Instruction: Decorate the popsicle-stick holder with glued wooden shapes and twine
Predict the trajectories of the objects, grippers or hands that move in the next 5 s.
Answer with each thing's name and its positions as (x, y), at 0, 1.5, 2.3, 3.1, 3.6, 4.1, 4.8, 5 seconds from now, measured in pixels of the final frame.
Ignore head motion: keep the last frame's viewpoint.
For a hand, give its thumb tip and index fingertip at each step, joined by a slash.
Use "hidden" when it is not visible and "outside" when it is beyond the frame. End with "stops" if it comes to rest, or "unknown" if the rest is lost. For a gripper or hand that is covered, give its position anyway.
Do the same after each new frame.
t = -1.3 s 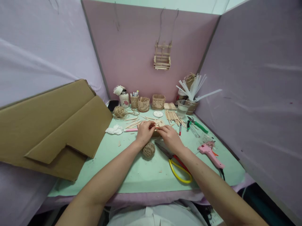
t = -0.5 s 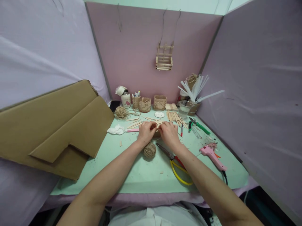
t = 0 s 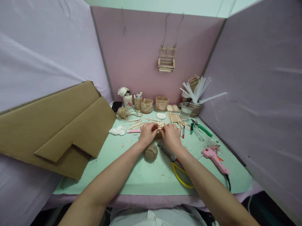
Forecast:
pink hot glue gun: (214, 159) (214, 159) (214, 159) (214, 159) (214, 159) (213, 154) (201, 137) (187, 132)
left hand: (158, 129)/(159, 126) (157, 130)/(159, 128) (157, 130)/(160, 130) (160, 132)/(160, 130) (160, 132)/(160, 130) (160, 132)/(160, 130) (161, 133)/(160, 132) (161, 133)/(160, 133)
right hand: (161, 130)/(162, 131) (160, 127)/(161, 131) (161, 130)/(162, 132) (212, 160)/(220, 157) (165, 138)/(162, 137) (213, 156)/(220, 152) (203, 138)/(193, 141) (185, 133)/(180, 139)

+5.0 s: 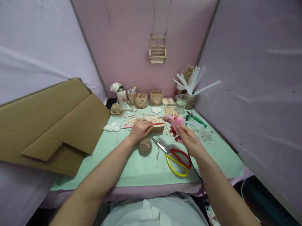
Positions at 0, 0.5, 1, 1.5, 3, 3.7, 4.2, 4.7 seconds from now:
pink hot glue gun: (177, 124) (165, 122) (164, 122) (164, 122) (194, 129) (204, 143) stops
right hand: (175, 125)/(172, 131) (163, 122)/(165, 131) (162, 122)/(165, 131) (162, 122)/(165, 132) (193, 133)/(195, 139) (161, 121)/(160, 123) (154, 122)/(155, 124) (155, 120)/(155, 120)

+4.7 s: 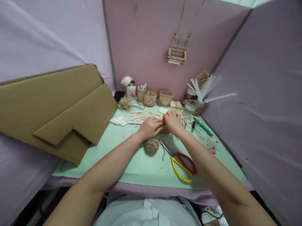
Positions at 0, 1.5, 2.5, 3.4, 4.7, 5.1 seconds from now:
popsicle-stick holder with red ribbon: (163, 128) (163, 128) (163, 128) (165, 126) (167, 125) (185, 148)
small twine bow: hidden hidden hidden hidden (166, 123) (182, 144)
left hand: (163, 127)/(164, 125) (163, 128)/(164, 126) (162, 128)/(164, 126) (162, 127)/(164, 123) (164, 132)/(165, 116) (174, 158)/(177, 133)
right hand: (164, 120)/(164, 120) (165, 123)/(162, 121) (164, 124)/(163, 124) (168, 122)/(164, 119) (171, 132)/(171, 129) (187, 165)/(201, 136)

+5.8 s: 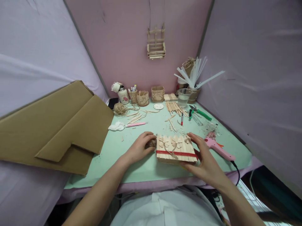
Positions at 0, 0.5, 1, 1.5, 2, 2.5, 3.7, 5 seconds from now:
popsicle-stick holder with red ribbon: (176, 149) (150, 148) stops
ball of jute twine: (151, 144) (129, 128) stops
small twine bow: (173, 147) (146, 147) stops
left hand: (153, 147)/(156, 136) (135, 134)/(135, 124) (140, 150)/(142, 149) (142, 148)/(146, 145) (142, 152)/(146, 152) (142, 157)/(146, 153) (144, 161)/(147, 153) (140, 157)/(143, 153)
right hand: (182, 159)/(188, 134) (156, 157)/(156, 135) (151, 156)/(153, 155) (149, 148)/(150, 150) (151, 151)/(149, 152) (151, 153)/(152, 153) (151, 152)/(151, 153) (153, 159)/(148, 156)

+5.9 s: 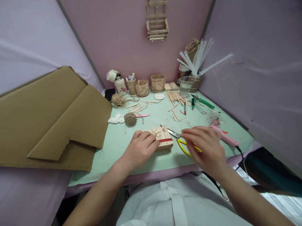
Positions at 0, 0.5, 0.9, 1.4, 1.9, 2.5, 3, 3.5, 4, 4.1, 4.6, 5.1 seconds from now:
pink hot glue gun: (224, 136) (226, 130) (228, 125) (188, 147) (184, 147) (184, 147) (184, 145) (217, 133) (218, 141) stops
left hand: (156, 144)/(157, 144) (154, 140)/(155, 142) (151, 139)/(153, 140) (150, 138)/(152, 138) (149, 138)/(152, 139) (149, 138)/(152, 139) (149, 139)/(152, 139) (149, 139)/(152, 139) (150, 139)/(153, 139) (150, 139)/(153, 139) (146, 141)/(153, 138) (147, 144)/(157, 143)

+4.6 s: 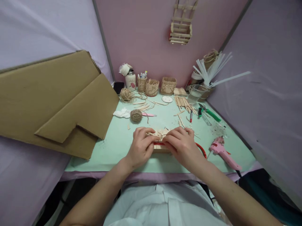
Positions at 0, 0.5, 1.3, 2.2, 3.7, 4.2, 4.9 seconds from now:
left hand: (152, 140)/(160, 139) (153, 144)/(163, 145) (153, 146)/(163, 147) (153, 147)/(163, 147) (153, 146)/(155, 135) (153, 146)/(154, 132) (152, 144)/(150, 129)
right hand: (164, 140)/(164, 143) (168, 147)/(164, 146) (172, 149)/(165, 145) (164, 145)/(164, 146) (165, 152)/(161, 147) (167, 152)/(162, 145) (169, 153)/(164, 146)

